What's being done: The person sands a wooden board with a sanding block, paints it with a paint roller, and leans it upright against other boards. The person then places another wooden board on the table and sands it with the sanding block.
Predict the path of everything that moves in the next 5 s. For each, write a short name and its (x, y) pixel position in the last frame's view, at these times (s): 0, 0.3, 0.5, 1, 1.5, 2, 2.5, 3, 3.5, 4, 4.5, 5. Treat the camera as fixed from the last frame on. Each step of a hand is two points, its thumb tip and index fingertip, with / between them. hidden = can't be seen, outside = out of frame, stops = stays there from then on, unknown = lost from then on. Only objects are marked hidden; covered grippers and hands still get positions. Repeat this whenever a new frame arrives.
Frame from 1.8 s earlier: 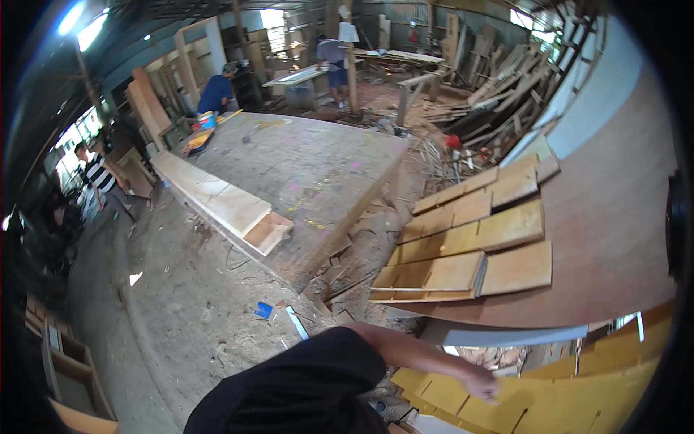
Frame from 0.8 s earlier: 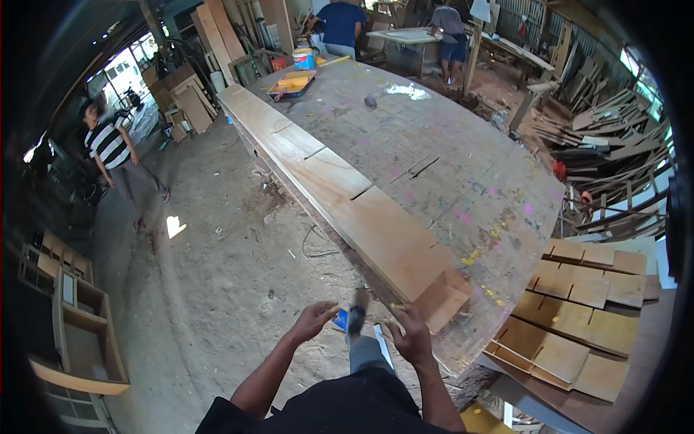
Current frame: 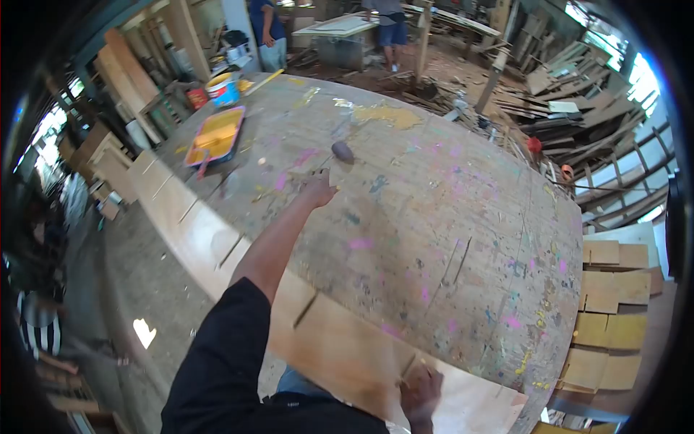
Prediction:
dark sanding block: (343, 152) (339, 149) (331, 151) (198, 236) (196, 209) (180, 215) (170, 206) (181, 173) (170, 179) (156, 176) (161, 202) (146, 175)
left hand: (338, 188)/(328, 169) (349, 154)/(345, 148) (335, 154)/(334, 157) (197, 232)/(192, 228) (198, 224)/(199, 208) (175, 221)/(181, 208) (168, 210)/(171, 197) (177, 183)/(181, 173) (166, 186)/(170, 176) (154, 184)/(157, 175) (154, 205)/(158, 194) (146, 186)/(149, 179)
right hand: (404, 380)/(422, 366) (396, 376)/(428, 367) (401, 382)/(432, 376) (253, 296)/(259, 270) (186, 189)/(194, 170) (200, 168)/(209, 157) (202, 164)/(210, 156) (196, 150)/(204, 144) (196, 150)/(202, 144) (197, 155)/(204, 148) stops

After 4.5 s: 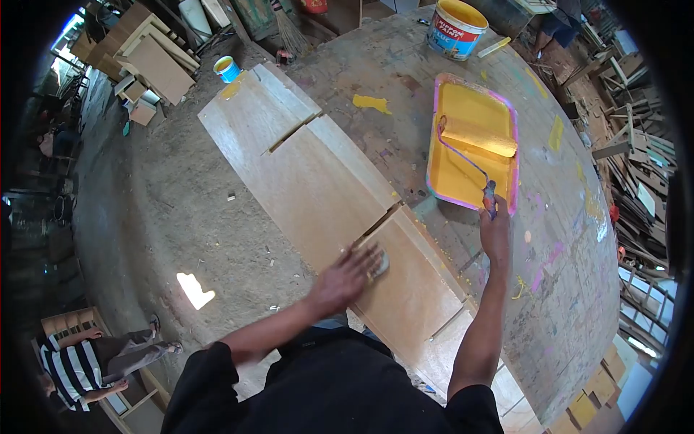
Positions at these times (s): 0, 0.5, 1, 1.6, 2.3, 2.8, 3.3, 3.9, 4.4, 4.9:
dark sanding block: (375, 265) (291, 149) (329, 177) (286, 120) (276, 111) (280, 126) (237, 125) (274, 115) (248, 150) (300, 257)
yellow paint roller: (475, 145) (475, 146) (474, 145) (476, 127) (490, 160) (477, 162) (440, 147) (389, 159) (428, 167) (395, 196)
left hand: (351, 261)/(365, 241) (301, 185)/(306, 167) (307, 173)/(310, 156) (287, 145)/(295, 125) (284, 131)/(284, 115) (272, 133)/(273, 124) (246, 146)/(244, 130) (272, 127)/(274, 101) (267, 178)/(275, 156) (280, 281)/(285, 262)
right hand: (484, 210)/(494, 196) (484, 212)/(492, 196) (485, 211)/(494, 197) (480, 188)/(489, 175) (490, 244)/(500, 227) (475, 255)/(492, 239) (460, 259)/(473, 232) (425, 272)/(436, 243) (455, 287)/(469, 259) (456, 309)/(461, 282)

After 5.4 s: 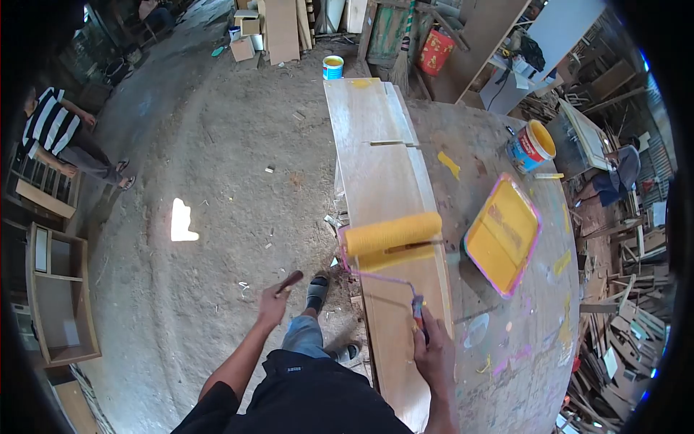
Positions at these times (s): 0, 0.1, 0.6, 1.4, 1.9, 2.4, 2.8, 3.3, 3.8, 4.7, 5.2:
dark sanding block: (290, 281) (306, 272) (344, 260) (346, 256) (346, 255) (346, 258) (302, 293) (298, 282) (306, 291) (331, 345) outside
yellow paint roller: (390, 241) (383, 200) (380, 181) (353, 91) (348, 79) (363, 115) (412, 325) (411, 277) (416, 367) (429, 411) outside
left hand: (287, 288)/(288, 282) (303, 279)/(304, 276) (350, 261)/(354, 263) (350, 262)/(356, 255) (352, 257)/(350, 265) (342, 258)/(348, 257) (296, 295)/(301, 288) (289, 282)/(296, 276) (297, 290)/(303, 286) (322, 352)/(326, 338) outside
right hand: (418, 331)/(424, 306) (410, 286)/(416, 260) (411, 259)/(416, 232) (379, 141)/(383, 127) (369, 120)/(374, 108) (387, 166)/(391, 154) (421, 406)/(432, 388) (424, 349)/(433, 327) outside/(434, 422) outside outside

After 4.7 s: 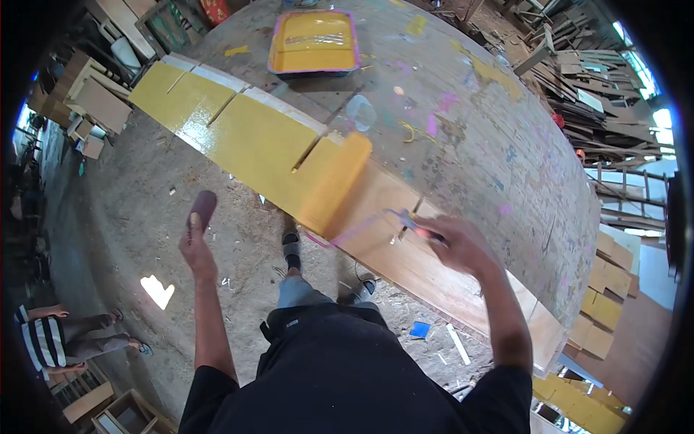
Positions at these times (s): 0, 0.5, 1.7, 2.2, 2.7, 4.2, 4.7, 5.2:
dark sanding block: (203, 208) (363, 226) (406, 199) (412, 258) (419, 218) (417, 231) (452, 233) (483, 269)
yellow paint roller: (338, 188) (522, 229) (527, 244) (505, 248) (463, 291) (466, 290) (481, 306) (506, 323)
left hand: (194, 216)/(200, 209) (362, 243)/(365, 227) (396, 228)/(399, 225) (401, 267)/(401, 263) (404, 245)/(405, 238) (406, 251)/(412, 239) (440, 252)/(447, 243) (473, 289)/(474, 279)
right hand: (431, 241)/(416, 220) (503, 327)/(521, 308) (496, 329)/(511, 314) (484, 327)/(493, 321) (499, 352)/(505, 343) (507, 342)/(513, 334) (519, 353)/(525, 346) (529, 365)/(534, 359)

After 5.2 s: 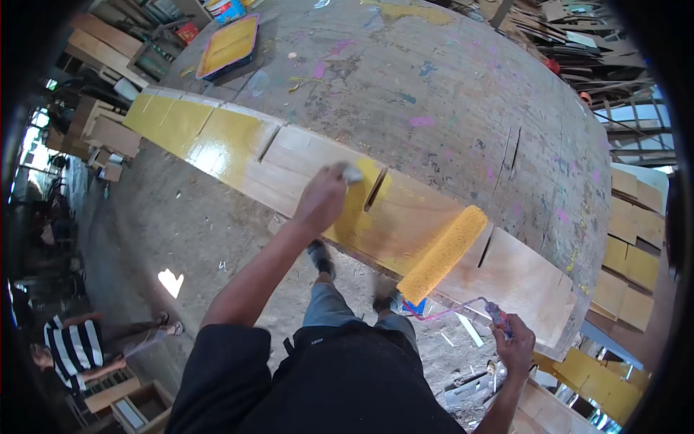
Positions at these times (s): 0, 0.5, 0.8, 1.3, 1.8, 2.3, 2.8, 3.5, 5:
dark sanding block: (349, 173) (371, 212) (374, 212) (387, 190) (490, 254) (504, 235) (489, 261) (400, 208) (253, 284)
yellow paint roller: (445, 260) (447, 264) (442, 257) (443, 258) (533, 311) (521, 322) (522, 310) (531, 299) (286, 171)
left hand: (340, 198)/(344, 188) (367, 225)/(372, 220) (367, 220)/(370, 213) (379, 201)/(381, 195) (484, 267)/(490, 260) (489, 257)/(495, 247) (478, 273)/(489, 264) (401, 226)/(398, 222) (254, 283)/(262, 290)
right hand: (497, 330)/(506, 321) (500, 330)/(509, 323) (500, 324)/(508, 317) (498, 326)/(507, 317) (528, 380)/(535, 377) (521, 387)/(526, 386) (542, 370)/(549, 368) (568, 346)/(574, 338) (362, 201)/(364, 174)

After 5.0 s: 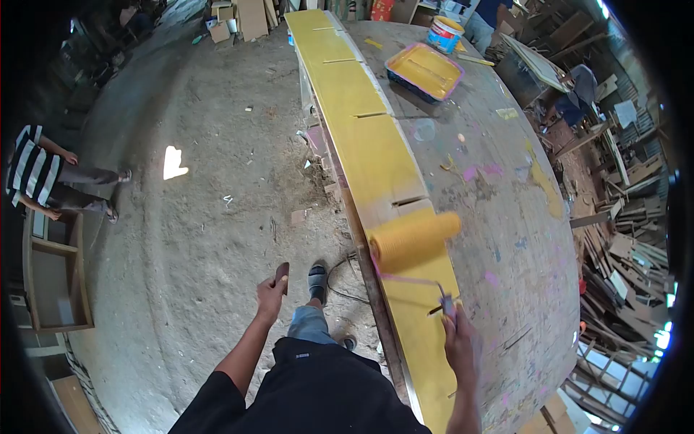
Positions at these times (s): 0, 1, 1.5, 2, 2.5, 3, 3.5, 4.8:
long slotted wooden board: (374, 152) (374, 152) (374, 152) (374, 152) (387, 230) (394, 245) (411, 249) (365, 135)
dark sanding block: (282, 277) (288, 332) (304, 356) (366, 388) (408, 388) (409, 389) (411, 392) (228, 270)
yellow paint roller: (414, 245) (431, 313) (444, 366) (458, 396) outside outside outside (397, 196)
left hand: (284, 277)/(284, 288) (293, 333)/(293, 337) (307, 356)/(307, 362) (369, 392)/(368, 391) (412, 390)/(410, 387) (414, 391)/(410, 387) (415, 395)/(414, 394) (232, 271)/(234, 276)
right hand: (448, 321)/(461, 305) (449, 380)/(460, 365) (462, 418)/(473, 405) outside/(480, 425) outside outside outside (431, 272)/(442, 261)

